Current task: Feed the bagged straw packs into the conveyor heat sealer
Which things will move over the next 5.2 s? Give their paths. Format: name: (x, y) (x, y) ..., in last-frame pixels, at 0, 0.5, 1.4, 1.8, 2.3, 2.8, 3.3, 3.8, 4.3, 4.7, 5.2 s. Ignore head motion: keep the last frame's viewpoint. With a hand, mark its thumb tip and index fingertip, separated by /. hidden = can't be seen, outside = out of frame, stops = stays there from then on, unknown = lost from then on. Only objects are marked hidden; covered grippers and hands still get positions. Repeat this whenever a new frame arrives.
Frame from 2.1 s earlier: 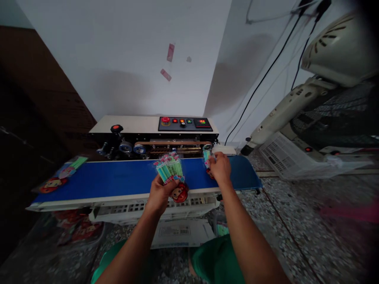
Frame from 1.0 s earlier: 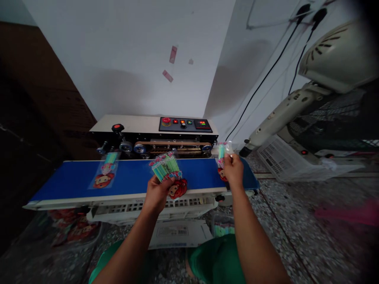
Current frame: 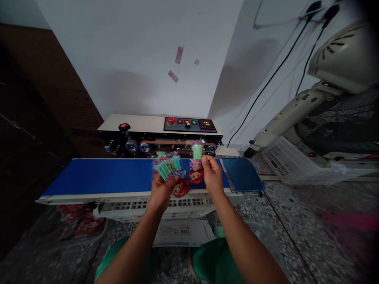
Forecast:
small bunch of bagged straw packs: (171, 173) (173, 174) (171, 176) (174, 176) (169, 175) (175, 179) (174, 177) (160, 179) (145, 180) (154, 179) (160, 174)
bagged straw pack with mermaid card: (165, 168) (112, 169) hidden hidden hidden hidden hidden hidden hidden hidden hidden
bagged straw pack with mermaid card: (197, 163) (224, 164) (147, 168) (147, 168) hidden hidden hidden hidden hidden hidden hidden
bagged straw pack with mermaid card: hidden hidden (227, 163) (217, 163) (177, 160) (177, 160) (177, 160) hidden hidden hidden hidden
bagged straw pack with mermaid card: hidden hidden hidden hidden (193, 167) (223, 165) (188, 169) (145, 163) (159, 167) (181, 166) (180, 176)
left hand: (180, 176)/(177, 170) (181, 177)/(177, 173) (181, 177)/(177, 172) (183, 179)/(179, 175) (181, 176)/(178, 168) (182, 176)/(181, 174) (183, 177)/(182, 173) (143, 173)/(144, 172) (156, 180)/(157, 175) (164, 178)/(165, 172) (170, 173)/(169, 167)
right hand: (205, 159)/(200, 159) (229, 160)/(227, 160) (229, 156)/(226, 158) (222, 158)/(223, 159) (203, 160)/(199, 162) (228, 157)/(228, 159) (209, 157)/(208, 156) (201, 159)/(200, 159) (169, 168)/(162, 170) (179, 168)/(179, 167) (185, 171)/(185, 172)

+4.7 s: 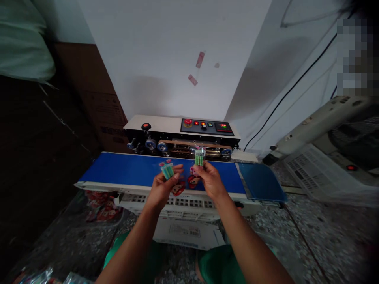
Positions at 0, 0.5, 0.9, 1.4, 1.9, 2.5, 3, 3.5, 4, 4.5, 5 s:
small bunch of bagged straw packs: (171, 175) (177, 171) (178, 172) (189, 178) (217, 169) (228, 166) (201, 180) hidden hidden hidden hidden
large bunch of bagged straw packs: hidden hidden hidden hidden hidden hidden outside (282, 264) (271, 255) stops
bagged straw pack with mermaid card: (197, 166) (196, 175) (242, 167) (222, 169) (178, 165) (178, 165) hidden hidden hidden hidden hidden
left hand: (181, 175)/(182, 170) (186, 171)/(186, 165) (187, 172)/(186, 167) (196, 178)/(194, 175) (201, 183)/(197, 178) (203, 184)/(199, 179) (240, 234)/(238, 225) (256, 266)/(256, 253) (256, 253)/(262, 245) (259, 254)/(265, 247) (255, 252)/(261, 246)
right hand: (195, 167)/(195, 166) (201, 170)/(201, 172) (246, 161)/(245, 161) (227, 158)/(227, 159) (224, 161)/(220, 162) (236, 157)/(236, 157) (315, 245)/(305, 243) (272, 265)/(279, 267) (263, 254)/(280, 263) (260, 256)/(270, 262) (247, 251)/(254, 256)

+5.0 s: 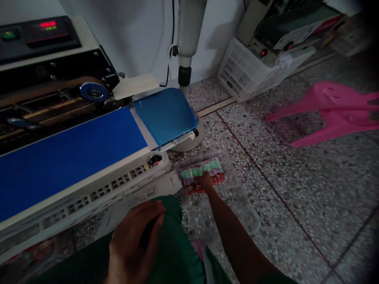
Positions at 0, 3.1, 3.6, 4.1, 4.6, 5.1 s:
bagged straw pack with mermaid card: hidden hidden hidden hidden (68, 122) (57, 98)

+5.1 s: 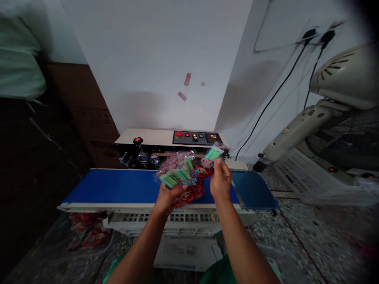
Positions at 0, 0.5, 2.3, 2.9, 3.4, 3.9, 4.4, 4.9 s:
large bunch of bagged straw packs: (179, 176) (178, 179) hidden (184, 183) stops
bagged straw pack with mermaid card: (211, 159) (213, 167) (138, 177) hidden hidden hidden hidden hidden
bagged straw pack with mermaid card: hidden hidden (233, 177) (194, 177) (153, 177) (153, 177) hidden hidden
bagged straw pack with mermaid card: hidden hidden hidden hidden (220, 166) (223, 176) (190, 177) (143, 178)
right hand: (217, 162)/(211, 169) (222, 164)/(217, 163) (239, 170)/(238, 173) (198, 173)/(194, 174) (233, 160)/(227, 160) (229, 169)/(228, 168) (196, 174)/(196, 175) (196, 175)/(193, 179)

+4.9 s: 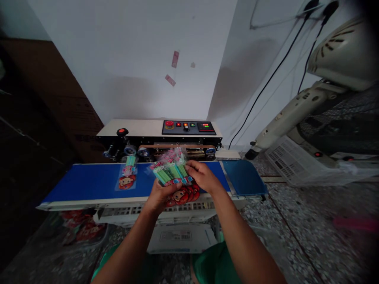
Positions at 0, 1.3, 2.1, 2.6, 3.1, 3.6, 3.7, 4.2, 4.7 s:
bagged straw pack with mermaid card: hidden (230, 162) (176, 169) (135, 173) (135, 173) hidden hidden hidden hidden
bagged straw pack with mermaid card: hidden hidden hidden (196, 157) (223, 168) (189, 170) (180, 170) (129, 173) (129, 173)
bagged straw pack with mermaid card: hidden hidden hidden hidden hidden hidden hidden (192, 158) (226, 166)
right hand: (185, 167)/(182, 171) (231, 153)/(228, 155) (186, 165)/(182, 167) (205, 154)/(203, 156) (228, 159)/(227, 162) (187, 167)/(183, 173) (185, 167)/(183, 171) (199, 157)/(194, 156) (232, 161)/(230, 163)

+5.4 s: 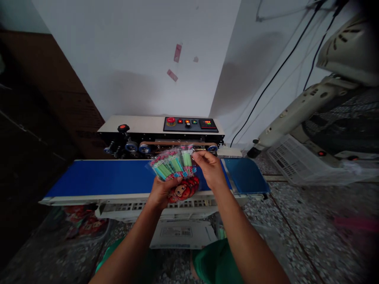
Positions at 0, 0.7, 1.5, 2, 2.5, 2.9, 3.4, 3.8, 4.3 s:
bagged straw pack with mermaid card: (183, 165) (117, 167) hidden hidden hidden hidden hidden hidden hidden
bagged straw pack with mermaid card: (188, 163) (220, 166) (148, 169) (148, 169) hidden hidden hidden hidden hidden
bagged straw pack with mermaid card: hidden hidden hidden (228, 160) (207, 167) (175, 169) (123, 171) (123, 171) hidden
bagged straw pack with mermaid card: hidden hidden hidden hidden hidden hidden hidden (198, 160) (224, 167)
left hand: (183, 178)/(179, 166) (187, 183)/(185, 175) (184, 178)/(181, 167) (184, 177)/(180, 169) (185, 179)/(184, 175) (183, 176)/(182, 168) (186, 178)/(182, 169) (184, 176)/(180, 167) (184, 179)/(181, 175)
right hand: (194, 155)/(192, 158) (225, 154)/(225, 156) (193, 158)/(194, 161) (236, 150)/(234, 152) (209, 152)/(209, 152) (187, 165)/(188, 165) (188, 163)/(186, 162) (205, 153)/(201, 154) (226, 157)/(225, 157)

